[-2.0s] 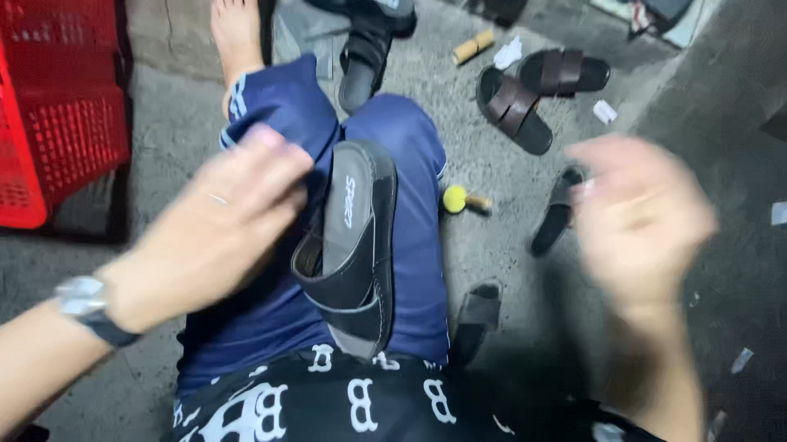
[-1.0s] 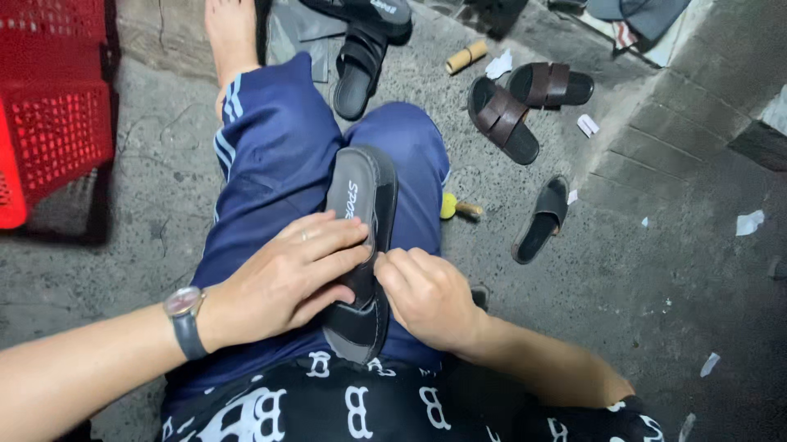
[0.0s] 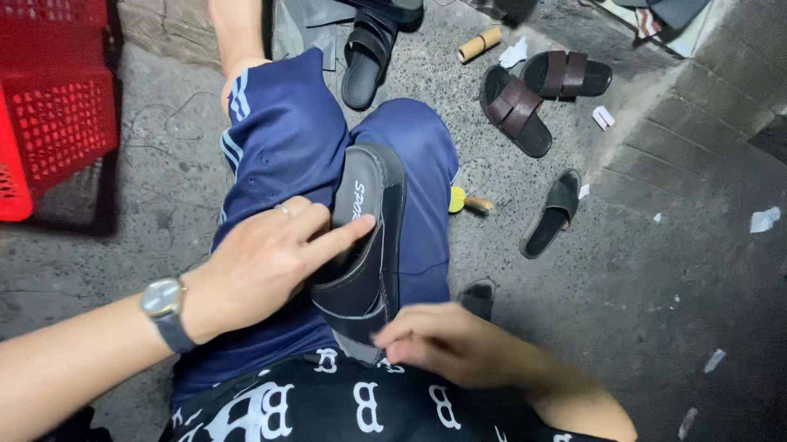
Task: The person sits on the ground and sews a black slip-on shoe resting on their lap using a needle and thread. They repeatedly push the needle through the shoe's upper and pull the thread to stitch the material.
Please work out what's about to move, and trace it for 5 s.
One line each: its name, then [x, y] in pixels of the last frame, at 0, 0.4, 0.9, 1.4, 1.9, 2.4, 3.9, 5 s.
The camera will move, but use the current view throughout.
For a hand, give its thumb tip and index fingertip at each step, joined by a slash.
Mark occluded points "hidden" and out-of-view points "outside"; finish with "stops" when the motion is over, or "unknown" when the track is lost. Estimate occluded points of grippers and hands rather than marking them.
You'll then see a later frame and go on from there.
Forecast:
wooden-handled sewing awl: hidden hidden hidden hidden [416, 269] [447, 264] hidden hidden
thin sewing thread: hidden [416, 278] [394, 276] [431, 249] [369, 245] [301, 240] hidden [401, 289]
left hand: [315, 242]/[367, 219] [276, 265]/[326, 234] [287, 265]/[329, 239] [285, 248]/[288, 228] [259, 181]/[269, 192] [371, 312]/[368, 238] [319, 253]/[370, 226] [326, 277]/[318, 309]
right hand: [392, 352]/[378, 348] [521, 331]/[478, 321] [410, 288]/[409, 284] [508, 262]/[514, 225] [400, 274]/[380, 245] [418, 267]/[391, 248] [479, 302]/[434, 272] [412, 249]/[392, 227]

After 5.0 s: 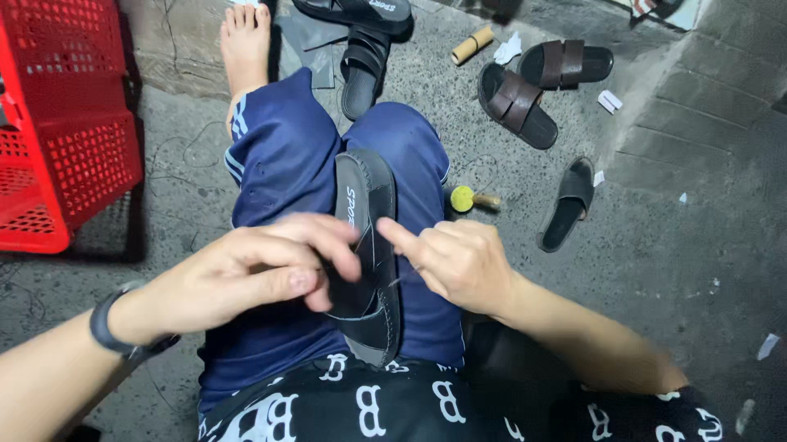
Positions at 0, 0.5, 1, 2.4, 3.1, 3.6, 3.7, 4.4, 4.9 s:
wooden-handled sewing awl: hidden [427, 259] hidden [746, 252] [431, 258] hidden hidden hidden [519, 248]
left hand: [317, 277]/[314, 310] [345, 310]/[346, 225] [361, 314]/[361, 228] [167, 180]/[177, 187] [302, 261]/[286, 207] [379, 294]/[368, 233] [380, 289]/[370, 230] [363, 277]/[380, 277] [325, 266]/[367, 233]
right hand: [406, 248]/[384, 228] [421, 266]/[384, 249] [386, 267]/[383, 251] [707, 237]/[739, 201] [416, 261]/[384, 244] [397, 264]/[377, 246] [394, 260]/[375, 247] [417, 276]/[414, 259] [501, 274]/[455, 238]

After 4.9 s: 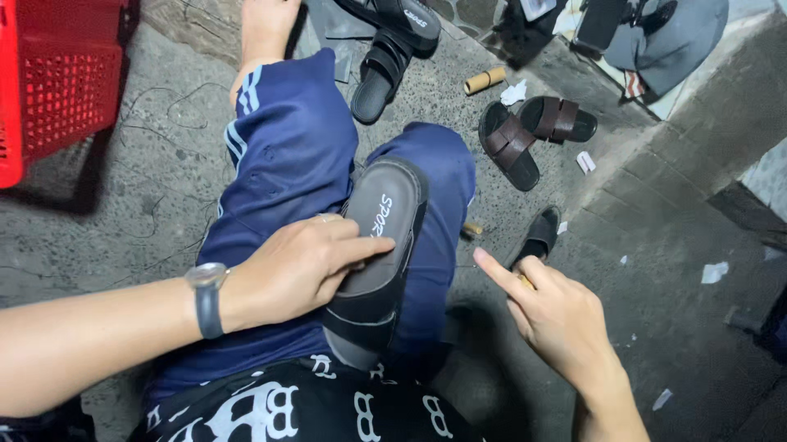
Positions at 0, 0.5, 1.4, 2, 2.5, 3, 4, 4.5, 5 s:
wooden-handled sewing awl: [523, 281] [478, 303] [484, 270] [489, 246] [439, 270] hidden hidden hidden [445, 262]
thin sewing thread: hidden [424, 277] [429, 265] [411, 289] hidden hidden [418, 282] hidden hidden
left hand: [339, 264]/[390, 240] [329, 248]/[364, 230] [234, 216]/[281, 206] [357, 218]/[353, 251] [362, 315]/[379, 237] [343, 286]/[332, 291] [294, 261]/[336, 230] [359, 270]/[330, 282] [358, 290]/[371, 213]
right hand: [500, 301]/[464, 260] [440, 291]/[444, 275] [593, 248]/[590, 252] [426, 247]/[395, 225] [426, 270]/[399, 250] [396, 277]/[395, 254] [470, 321]/[467, 309] [413, 265]/[409, 231] [433, 262]/[404, 244]

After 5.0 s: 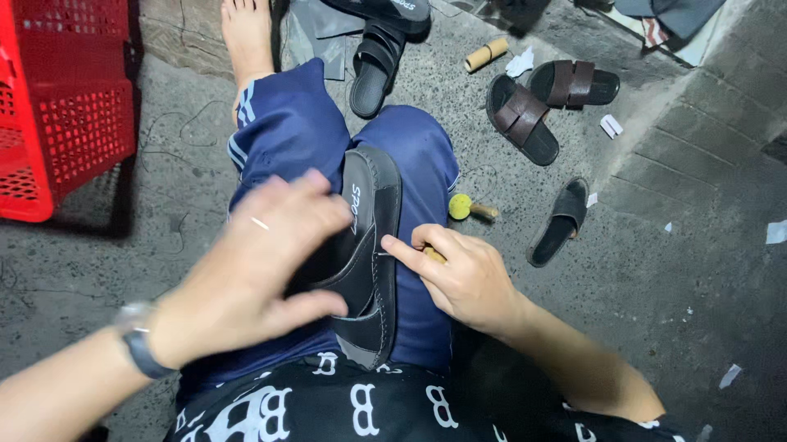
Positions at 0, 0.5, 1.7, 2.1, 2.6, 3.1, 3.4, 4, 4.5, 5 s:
black SPORT slide sandal: [365, 258] [361, 254] [371, 267] [357, 273] [363, 266] [359, 270] [338, 274] [369, 263] [389, 269] [354, 279]
wooden-handled sewing awl: [433, 254] hidden hidden hidden hidden hidden hidden hidden hidden [501, 342]
left hand: [338, 291]/[340, 214] [376, 289]/[372, 229] [382, 269]/[365, 251] [371, 271]/[374, 263] [383, 295]/[377, 233] [373, 280]/[365, 248] [355, 279]/[371, 284] [363, 264]/[399, 237] [417, 304]/[406, 250] [369, 286]/[373, 258]
right hand: [422, 256]/[389, 240] [418, 268]/[385, 240] [430, 276]/[421, 257] [412, 274]/[405, 253] [423, 272]/[402, 251] [404, 273]/[400, 253] [406, 273]/[400, 254] [478, 294]/[436, 273] [442, 274]/[436, 266] [478, 346]/[475, 346]

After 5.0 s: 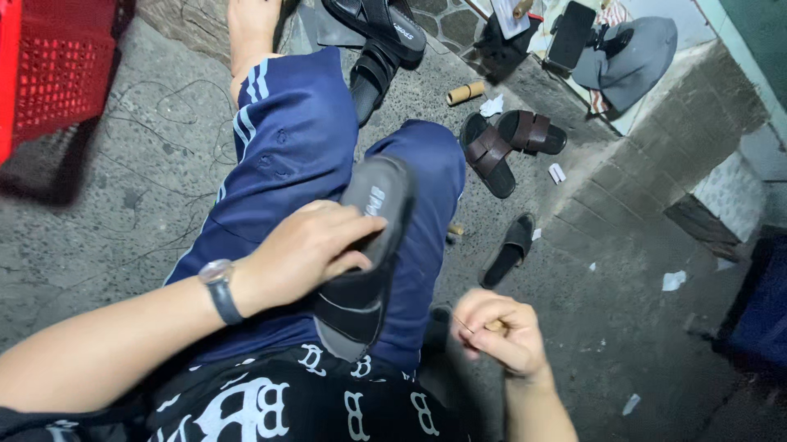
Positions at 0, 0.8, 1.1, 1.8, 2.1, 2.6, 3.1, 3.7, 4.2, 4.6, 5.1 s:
black SPORT slide sandal: [364, 258] [379, 234] [379, 234] [373, 240] [371, 237] [374, 240] [369, 245] [369, 245] [376, 240] [371, 245] [383, 253]
wooden-handled sewing awl: [492, 327] [452, 264] [435, 238] [401, 243] [426, 247] [442, 271] [594, 286] [441, 241] [442, 239] hidden hidden
thin sewing thread: hidden [413, 249] hidden hidden hidden hidden [441, 237] hidden hidden hidden hidden
left hand: [378, 266]/[385, 240] [371, 196]/[369, 224] [345, 171]/[343, 148] [365, 238]/[350, 231] [354, 226]/[366, 217] [321, 234]/[371, 208] [325, 159]/[312, 175] [334, 157]/[335, 141] [383, 245]/[394, 204] [393, 239]/[400, 197] [395, 275]/[411, 208]
right hand: [471, 329]/[468, 330] [419, 228]/[395, 206] [416, 247]/[397, 218] [397, 245]/[392, 231] [408, 245]/[400, 223] [415, 265]/[415, 274] [592, 278]/[590, 270] [426, 242]/[406, 221] [430, 240]/[403, 221] [419, 258]/[395, 227] [420, 258]/[413, 236]

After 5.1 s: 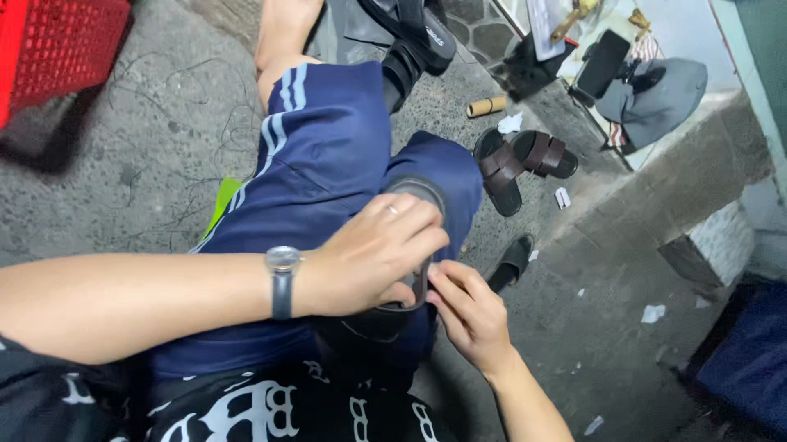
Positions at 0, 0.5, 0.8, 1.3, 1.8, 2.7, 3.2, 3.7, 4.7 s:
wooden-handled sewing awl: hidden hidden hidden hidden hidden [444, 290] [451, 305] [452, 298] [456, 282]
thin sewing thread: hidden hidden hidden hidden hidden [424, 274] [419, 284] [357, 220] hidden
left hand: [405, 307]/[433, 244] [403, 304]/[412, 245] [395, 287]/[396, 248] [378, 263]/[403, 249] [381, 294]/[407, 247] [382, 313]/[396, 266] [382, 264]/[381, 254] [299, 100]/[291, 72] [399, 284]/[424, 228]
right hand: [434, 293]/[430, 270] [441, 288]/[423, 265] [428, 287]/[427, 268] [429, 287]/[426, 264] [417, 373]/[389, 349] [447, 295]/[439, 286] [434, 303]/[431, 296] unknown

